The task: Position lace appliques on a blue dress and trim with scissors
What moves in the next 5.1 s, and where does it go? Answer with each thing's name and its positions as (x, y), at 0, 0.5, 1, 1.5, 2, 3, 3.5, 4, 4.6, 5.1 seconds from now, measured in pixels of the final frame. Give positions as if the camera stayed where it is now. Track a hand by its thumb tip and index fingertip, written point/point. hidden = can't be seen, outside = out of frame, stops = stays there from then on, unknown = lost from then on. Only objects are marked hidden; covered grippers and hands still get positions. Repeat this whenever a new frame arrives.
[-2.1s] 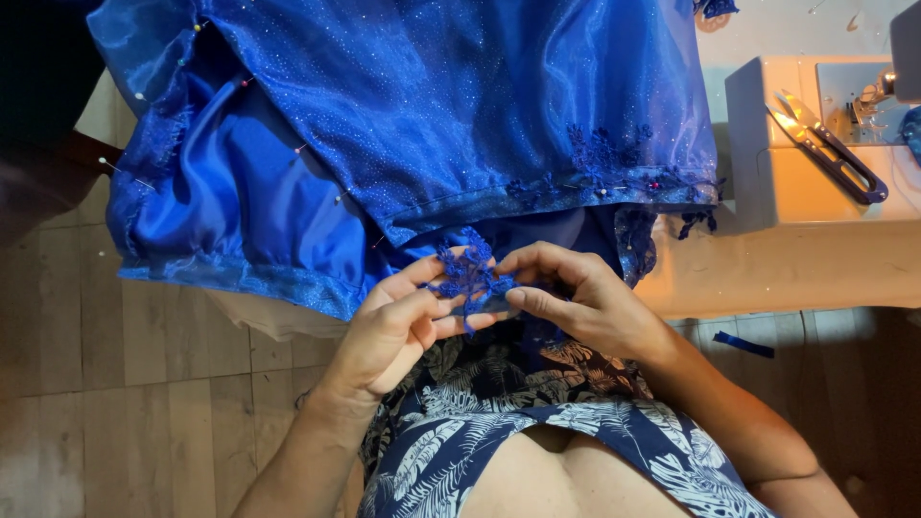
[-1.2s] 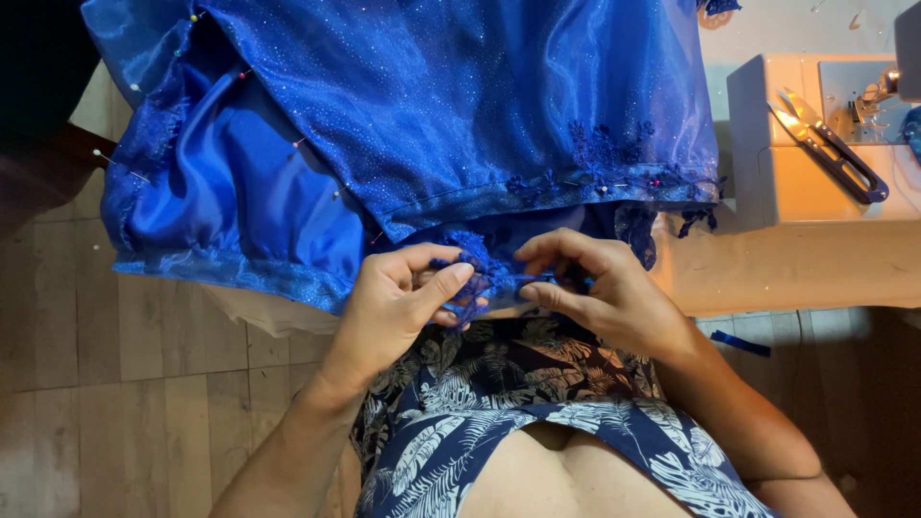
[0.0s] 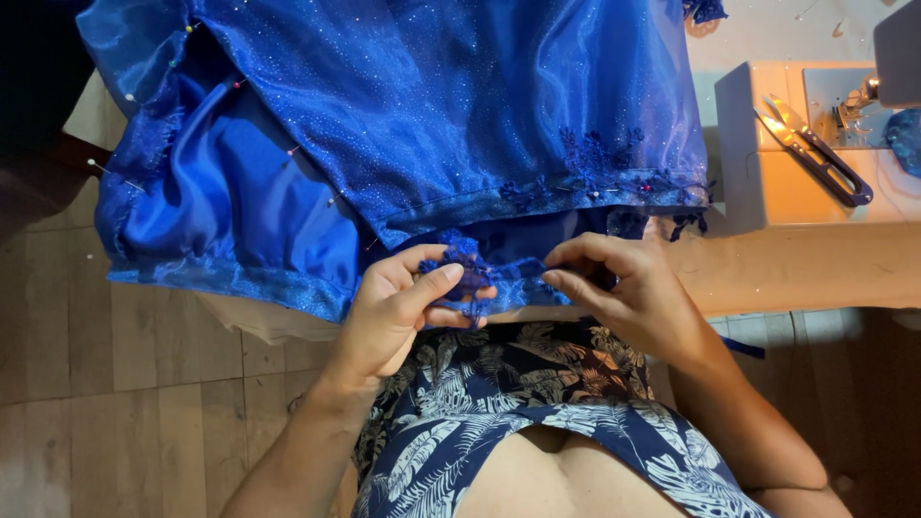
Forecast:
blue floral lace applique: (460, 273) (460, 248) (445, 240) (445, 288) (495, 345) (463, 273) (464, 271) (449, 262) (438, 256) (455, 273)
left hand: (462, 265)/(470, 254) (488, 255)/(471, 238) (466, 235)/(446, 222) (477, 296)/(463, 281) (506, 360)/(502, 351) (448, 262)/(449, 236) (456, 267)/(448, 271) (438, 253)/(424, 254) (424, 241)/(422, 234) (433, 255)/(437, 248)
right hand: (548, 278)/(544, 267) (558, 248)/(558, 230) (579, 262)/(572, 240) (548, 281)/(543, 245) (532, 383)/(515, 344) (544, 312)/(545, 302) (574, 260)/(585, 237) (536, 293)/(538, 235) (492, 281)/(486, 248) (611, 265)/(618, 257)

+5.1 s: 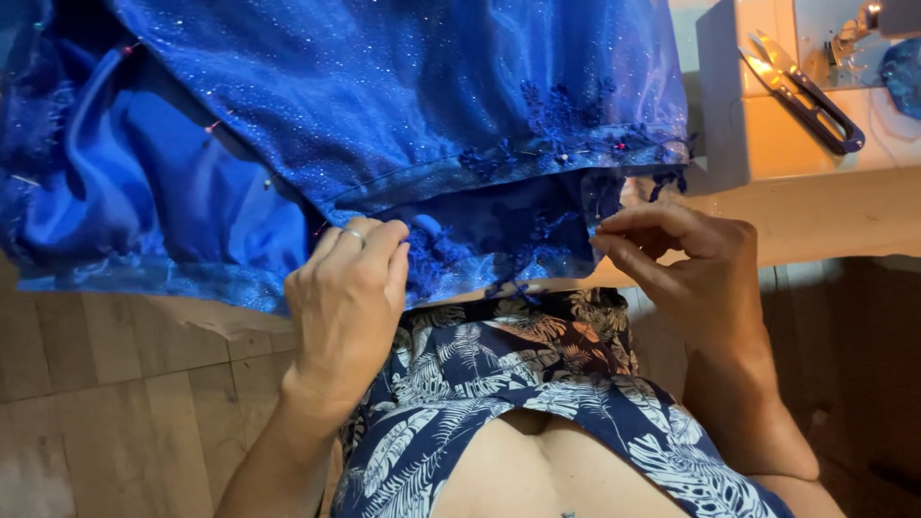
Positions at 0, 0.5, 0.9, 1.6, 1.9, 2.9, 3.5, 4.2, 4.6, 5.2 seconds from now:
blue floral lace applique: (429, 256) (403, 244) (403, 244) (524, 278) (525, 277) (412, 249) (356, 244) (366, 263) stops
blue floral lace applique: hidden hidden hidden hidden hidden (538, 260) (532, 256) (494, 275) (486, 280) (482, 281)
left hand: (403, 240)/(406, 232) (509, 255)/(498, 219) (498, 282)/(500, 231) (518, 331)/(528, 241) (500, 272)/(507, 279) (394, 225)/(391, 196) (325, 228)/(315, 203) (496, 294)/(493, 253) (476, 293)/(486, 271) (461, 301)/(487, 267)
right hand: (597, 240)/(603, 231) (572, 250)/(569, 204) (569, 248)/(559, 238) (555, 263)/(542, 250) (544, 263)/(538, 247) (569, 253)/(555, 216) (550, 256)/(558, 245) (518, 276)/(512, 229) (521, 261)/(509, 224) (521, 256)/(508, 221)

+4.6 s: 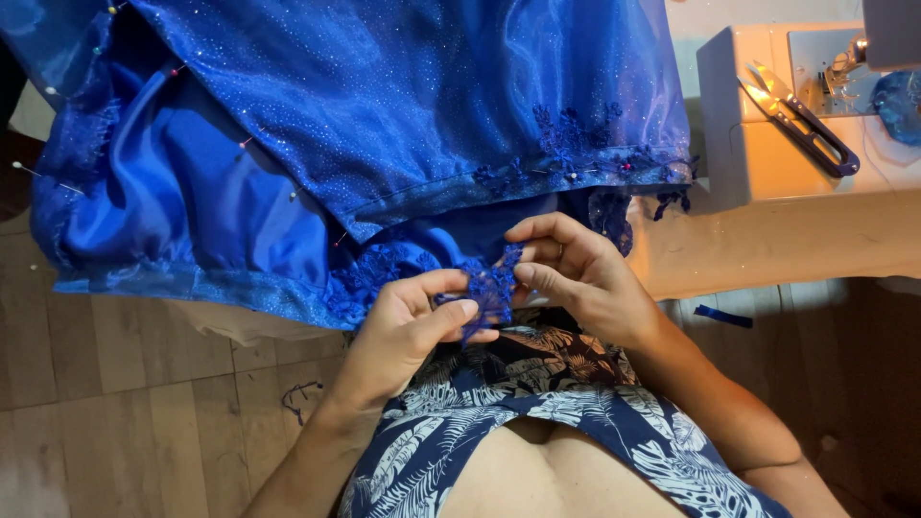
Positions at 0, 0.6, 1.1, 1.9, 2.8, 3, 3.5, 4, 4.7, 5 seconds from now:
blue floral lace applique: (377, 269) (377, 269) (377, 269) (377, 269) hidden hidden (494, 300) hidden hidden hidden
blue floral lace applique: (489, 289) (486, 290) (483, 289) (460, 292) (400, 254) (410, 246) (376, 218) (408, 184) (416, 179) (423, 214)
left hand: (480, 301)/(490, 281) (466, 308)/(491, 277) (461, 310)/(488, 277) (502, 327)/(480, 274) (403, 216)/(401, 264) (404, 212)/(402, 254) (369, 209)/(393, 191) (415, 200)/(418, 159) (413, 179)/(417, 131) (373, 170)/(377, 131)
right hand: (524, 271)/(512, 236) (524, 267)/(512, 233) (531, 263)/(514, 234) (499, 291)/(477, 250) (469, 307)/(449, 270) (456, 315)/(435, 268) (503, 272)/(505, 257) (526, 222)/(534, 215) (534, 218)/(545, 216) (532, 222)/(541, 220)

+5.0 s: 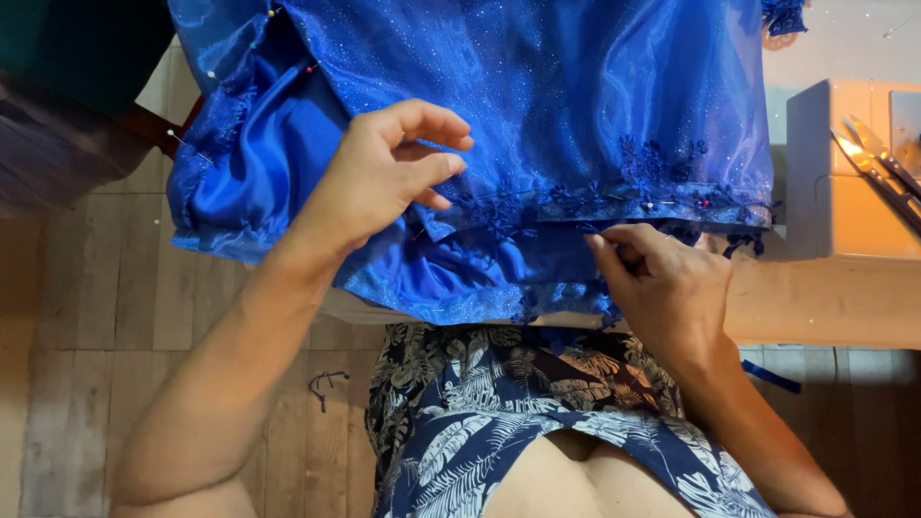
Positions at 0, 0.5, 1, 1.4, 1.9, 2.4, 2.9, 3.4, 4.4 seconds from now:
black-handled thread snips: (886, 176) (886, 176) (886, 176) (886, 176) outside (565, 304) (568, 295) (565, 296) (563, 289)
blue floral lace applique: hidden (598, 290) (586, 280) (571, 286) (581, 277) (577, 267) (564, 257) (555, 254) (526, 240)
left hand: (460, 166)/(469, 132) (556, 285)/(569, 269) (520, 240)/(532, 230) (509, 250)/(522, 241) (525, 246)/(536, 237) (520, 239)/(535, 233) (519, 240)/(537, 232) (523, 245)/(541, 234) (536, 254)/(546, 240)
right hand: (597, 237)/(606, 236) (594, 260)/(597, 258) (765, 257)/(764, 233) (906, 195)/outside outside (586, 300)/(544, 327) (580, 276)/(563, 318) (578, 277)/(558, 319) (574, 282)/(547, 318)

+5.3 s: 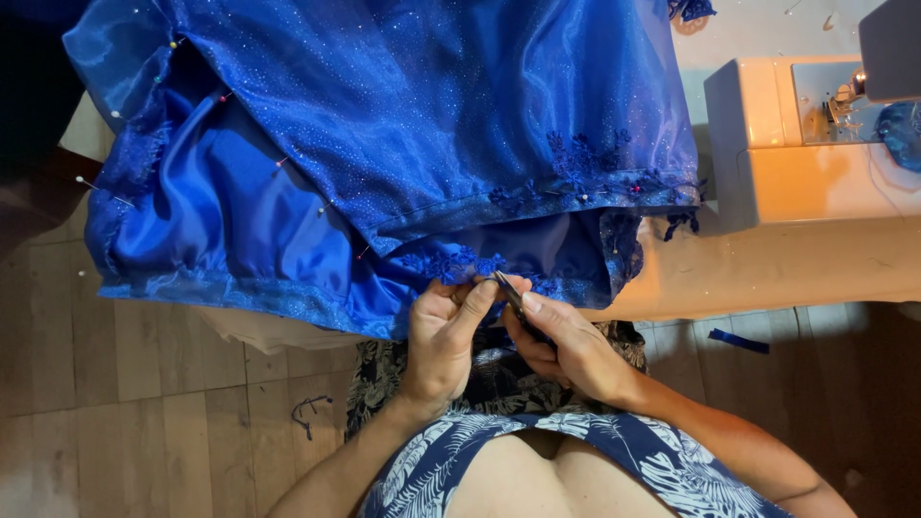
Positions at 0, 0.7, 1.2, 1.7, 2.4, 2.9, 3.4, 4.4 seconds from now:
black-handled thread snips: (520, 307) (519, 308) (521, 312) (524, 310) (525, 309) (524, 303) (525, 305) (559, 292)
blue floral lace applique: (460, 265) (455, 266) (455, 264) (463, 266) (465, 270) (466, 271) (459, 270) (391, 265)
left hand: (495, 281)/(496, 279) (492, 282)/(493, 283) (492, 280)/(494, 283) (504, 286)/(505, 288) (503, 284)/(506, 286) (502, 295)/(505, 292) (494, 292)/(497, 288) (410, 294)/(439, 276)
right hand: (529, 299)/(505, 338) (525, 300)/(502, 336) (527, 303)/(510, 347) (529, 302)/(509, 345) (534, 292)/(516, 343) (538, 285)/(521, 336) (535, 288)/(522, 340) (524, 311)/(539, 268)

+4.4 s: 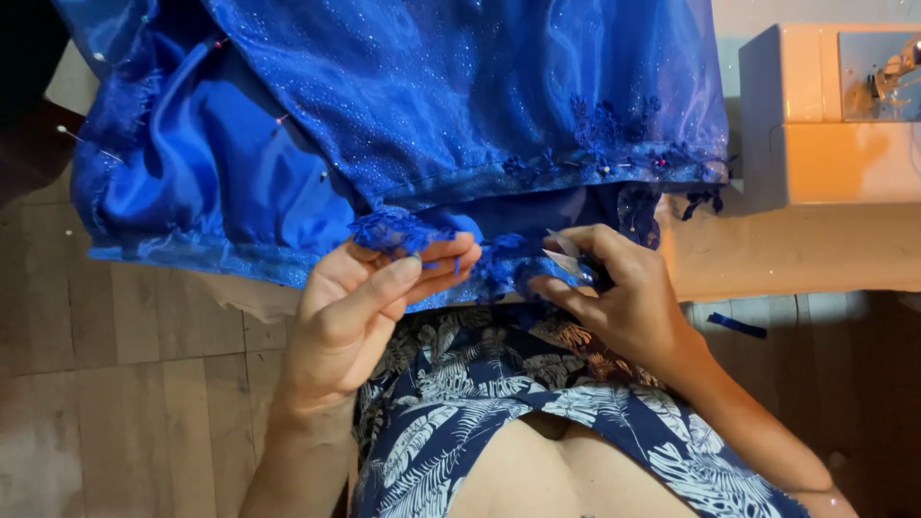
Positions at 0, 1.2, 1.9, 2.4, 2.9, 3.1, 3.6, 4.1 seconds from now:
black-handled thread snips: (578, 269) hidden (882, 170) (872, 107) (867, 70) (864, 110) (856, 129) (856, 129)
blue floral lace applique: (400, 232) (433, 233) (561, 145) (394, 189) (397, 192) (412, 212) (437, 249) (404, 172)
small blue lace offcut: (507, 265) (476, 301) (771, 209) outside outside hidden hidden hidden
left hand: (419, 265)/(451, 246) (437, 268)/(460, 261) (566, 203)/(599, 183) (421, 225)/(441, 193) (425, 224)/(433, 184) (451, 241)/(449, 196) (490, 271)/(483, 254) (475, 224)/(436, 204)
right hand: (536, 288)/(555, 243) (522, 304)/(523, 313) (774, 166)/(787, 169) outside (816, 66)/(842, 52) (830, 104)/(854, 94) (552, 281)/(520, 206) (456, 199)/(445, 149)

